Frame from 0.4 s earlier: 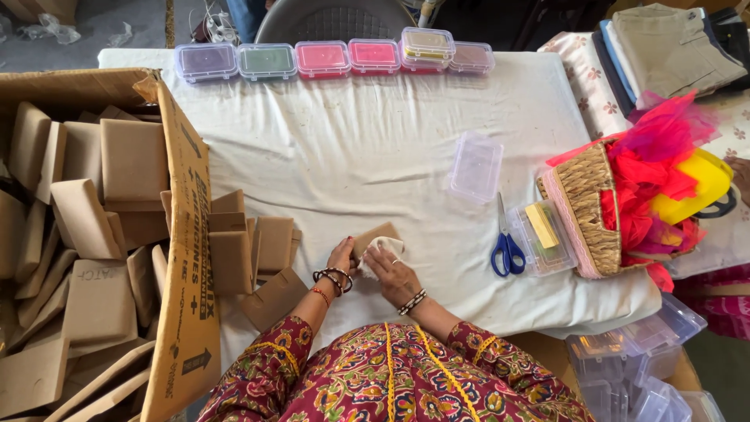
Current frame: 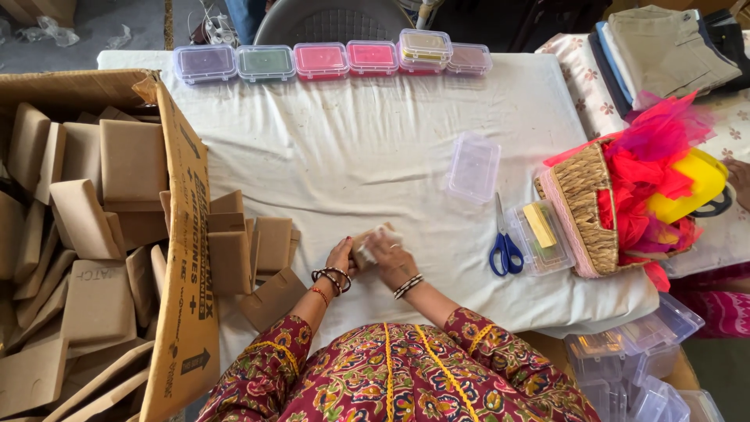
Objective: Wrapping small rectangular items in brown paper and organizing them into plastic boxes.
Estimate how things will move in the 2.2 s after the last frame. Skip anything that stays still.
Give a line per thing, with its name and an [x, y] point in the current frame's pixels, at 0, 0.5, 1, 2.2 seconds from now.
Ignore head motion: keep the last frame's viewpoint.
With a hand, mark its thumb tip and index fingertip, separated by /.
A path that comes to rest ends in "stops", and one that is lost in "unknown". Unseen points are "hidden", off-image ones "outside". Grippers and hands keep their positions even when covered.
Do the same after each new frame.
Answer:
white cloth: [377, 245] [391, 232] [379, 245] [375, 237]
right hand: [390, 257]/[371, 236] [402, 244]/[386, 225] [391, 261]/[372, 242] [378, 255]/[360, 235]

